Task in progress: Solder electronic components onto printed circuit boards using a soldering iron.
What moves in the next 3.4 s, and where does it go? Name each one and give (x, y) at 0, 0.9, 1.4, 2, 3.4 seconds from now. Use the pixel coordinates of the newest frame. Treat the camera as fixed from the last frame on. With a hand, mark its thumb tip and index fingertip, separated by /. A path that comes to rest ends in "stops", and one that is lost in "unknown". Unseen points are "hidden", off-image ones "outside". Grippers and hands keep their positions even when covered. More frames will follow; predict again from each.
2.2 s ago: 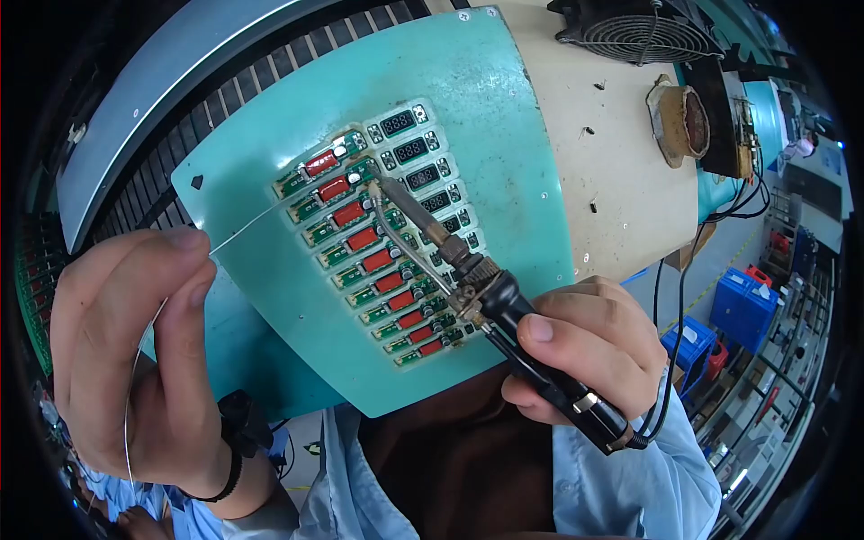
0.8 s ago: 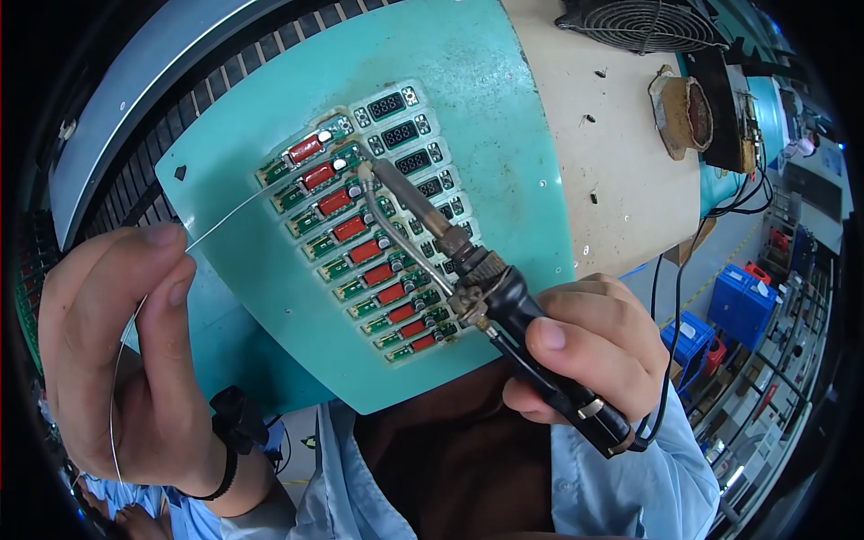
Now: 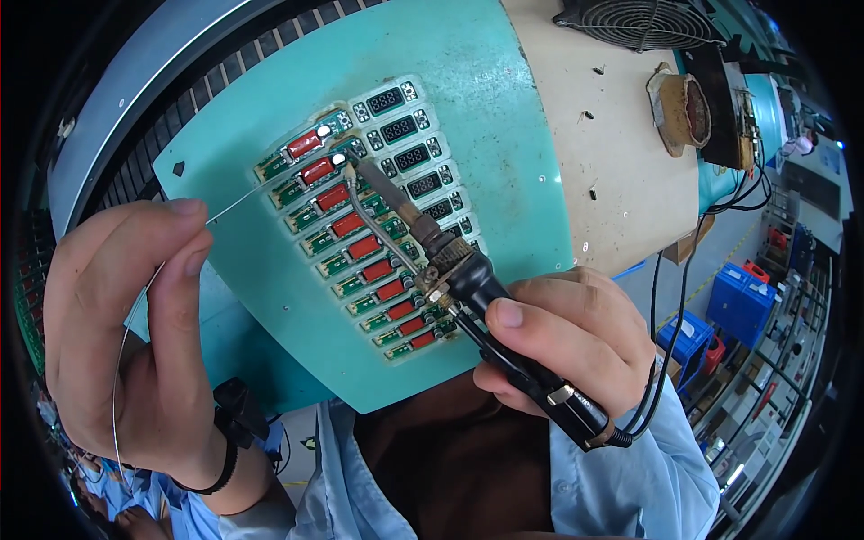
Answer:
black-handled soldering iron: (470, 278) (496, 308) (485, 301) (482, 304) (491, 321)
silver solder wire: (157, 273) (174, 302) (185, 293) (197, 284) (211, 303)
left hand: (172, 243)/(174, 218) (196, 273)/(189, 237) (203, 268)/(203, 235) (213, 261)/(216, 230) (230, 275)/(227, 250)
right hand: (475, 366)/(487, 306) (496, 384)/(514, 334) (487, 377)/(503, 327) (481, 384)/(497, 326) (496, 375)/(509, 345)

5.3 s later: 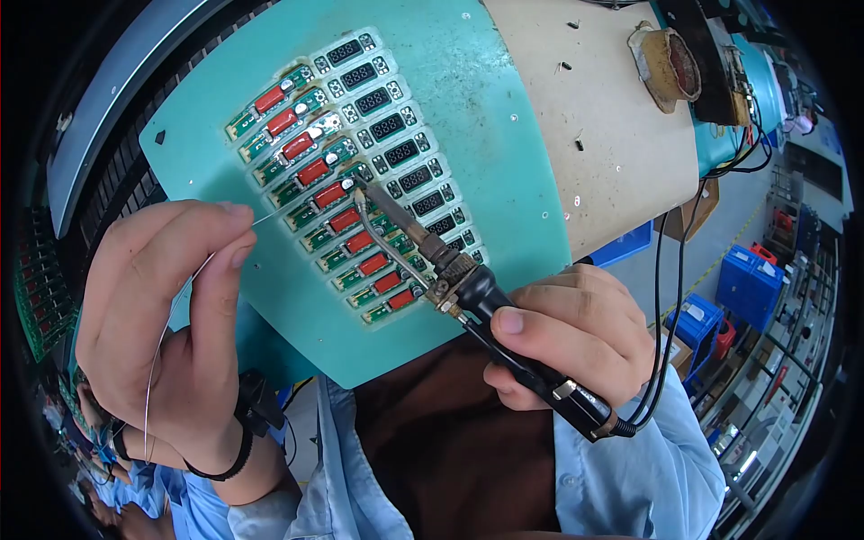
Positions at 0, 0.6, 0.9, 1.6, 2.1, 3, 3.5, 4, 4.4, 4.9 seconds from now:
black-handled soldering iron: (477, 289) (504, 303) (484, 296) (475, 287) (486, 295) (487, 305) (486, 303) (526, 321) (504, 324) (494, 318)
silver solder wire: (205, 263) (189, 286) (194, 269) (215, 248) (197, 273) (235, 274) (242, 267) (228, 288) (253, 297) (261, 291)
left hand: (228, 239)/(224, 215) (211, 263)/(204, 236) (210, 246)/(206, 224) (235, 227)/(236, 206) (212, 247)/(211, 230) (247, 252)/(251, 233) (256, 246)/(264, 226) (242, 261)/(244, 247) (268, 272)/(272, 257) (273, 268)/(279, 253)
right hand: (488, 347)/(494, 313) (503, 373)/(523, 331) (494, 367)/(502, 326) (488, 352)/(494, 313) (487, 360)/(498, 318) (499, 365)/(508, 332) (495, 376)/(508, 336) (517, 385)/(537, 358) (511, 380)/(525, 352) (501, 386)/(516, 347)

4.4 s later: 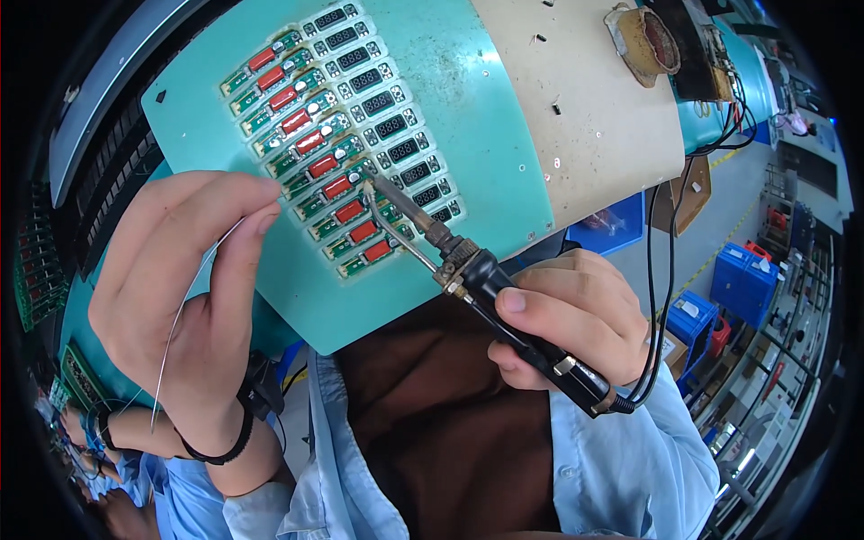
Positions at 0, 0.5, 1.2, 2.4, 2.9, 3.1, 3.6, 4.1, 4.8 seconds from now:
black-handled soldering iron: (481, 273) (471, 270) (469, 271) (482, 290) (478, 287) (477, 287) (490, 291) (489, 303) (481, 298)
silver solder wire: (229, 232) (237, 229) hidden (256, 250) (264, 245) (269, 240) (255, 251) (263, 260) (262, 263)
right hand: (492, 339)/(502, 296) (483, 348)/(494, 296) (476, 342)/(488, 291) (490, 350)/(499, 313) (487, 347)/(496, 312) (486, 348)/(495, 313) (494, 362)/(511, 320) (497, 362)/(512, 328) (492, 355)/(505, 325)

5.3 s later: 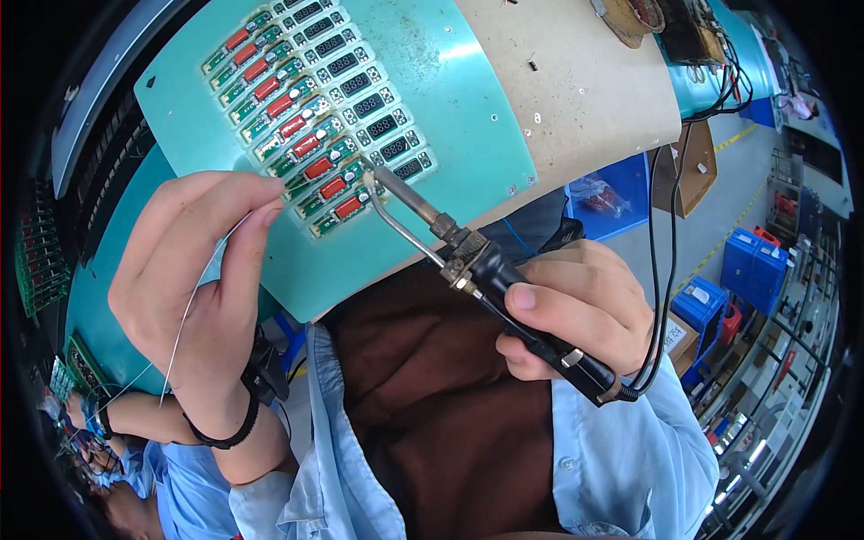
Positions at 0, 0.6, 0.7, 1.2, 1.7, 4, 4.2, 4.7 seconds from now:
black-handled soldering iron: (487, 266) (679, 130) (672, 121) (495, 133) (482, 185) (501, 279) (538, 258) (673, 131)
silver solder wire: (235, 228) (217, 290) (217, 299) (295, 325) (240, 335) (222, 278) (201, 270) (124, 337)
left hand: (253, 206)/(253, 188) (240, 263)/(237, 250) (248, 269)/(241, 257) (359, 262)/(366, 241) (286, 288)/(272, 276) (244, 239)/(239, 225) (222, 239)/(215, 224) (136, 317)/(128, 300)
right hand: (492, 330)/(500, 292) (652, 132)/(677, 111) (654, 116)/(676, 98) (487, 212)/(511, 196) (483, 275)/(491, 248) (500, 368)/(516, 293) (526, 347)/(552, 280) (680, 212)/(693, 141)

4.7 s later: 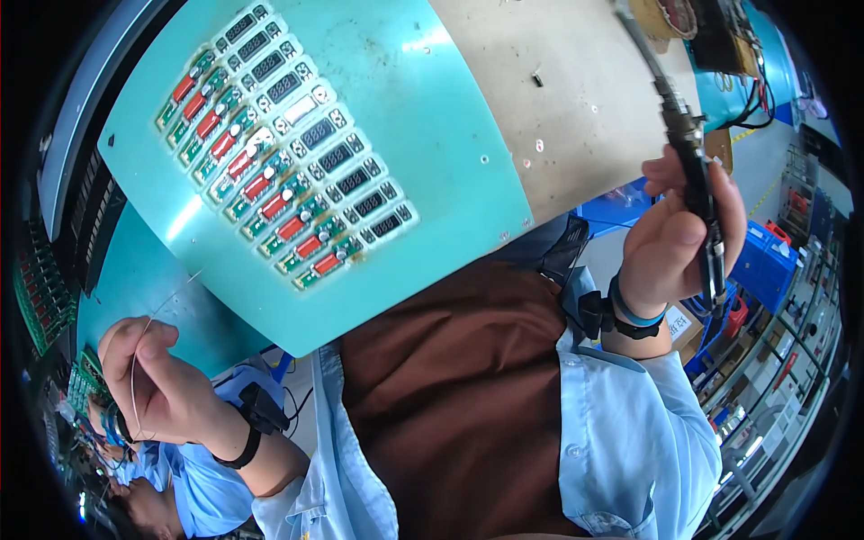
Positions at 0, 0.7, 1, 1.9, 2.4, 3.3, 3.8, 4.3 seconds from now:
black-handled soldering iron: (686, 146) (645, 214) (500, 293) (461, 272) (467, 272) (509, 274) (463, 277) (460, 269)
silver solder wire: (136, 351) (181, 365) (199, 319) (218, 277) (217, 272) (174, 292) (204, 274) (224, 262)
left hand: (146, 331)/(137, 316) (184, 333)/(170, 326) (221, 274)/(203, 263) (242, 233)/(228, 222) (239, 230)/(227, 219) (199, 249)/(179, 242) (233, 230)/(215, 223) (250, 222)/(237, 211)
right hand: (683, 239)/(707, 156) (631, 358)/(705, 244) (503, 397)/(521, 335) (471, 345)/(478, 287) (476, 352)/(485, 295) (505, 371)/(527, 303) (474, 364)/(482, 298) (468, 351)/(479, 283)

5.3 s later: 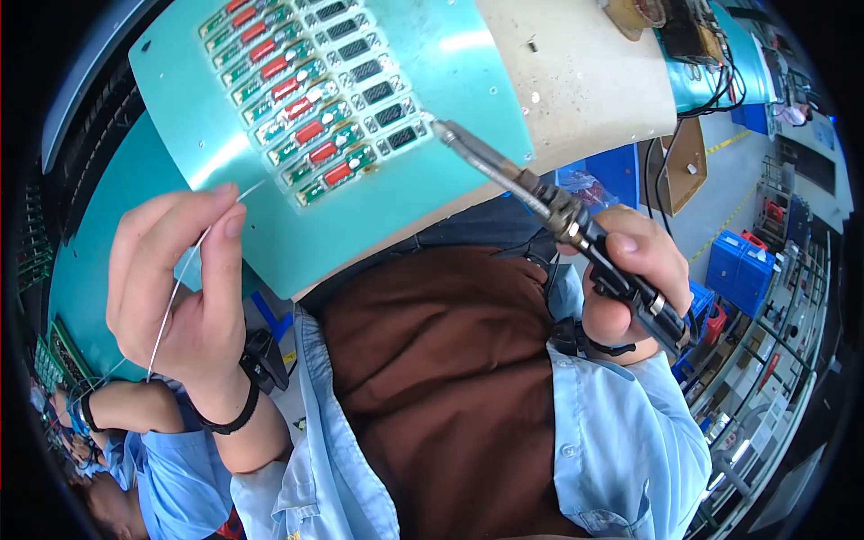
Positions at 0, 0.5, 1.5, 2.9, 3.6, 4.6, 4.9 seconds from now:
black-handled soldering iron: (583, 232) (748, 154) (754, 35) stops
silver solder wire: (197, 244) (187, 309) (165, 346) hidden (49, 316) (110, 155) (101, 165)
green circuit board jig with orange lid: (321, 81) (321, 81) (321, 81) (238, 281) (288, 65) (277, 67) (277, 67)
left hand: (228, 204)/(214, 189) (197, 287)/(194, 283) (188, 317)/(174, 271) (208, 408)/(198, 528) (187, 296)/(67, 345) (239, 240)/(221, 225) (249, 235)/(229, 216)
right hand: (578, 343)/(599, 241) (664, 107)/(683, 92) (646, 49)/(607, 21) unknown

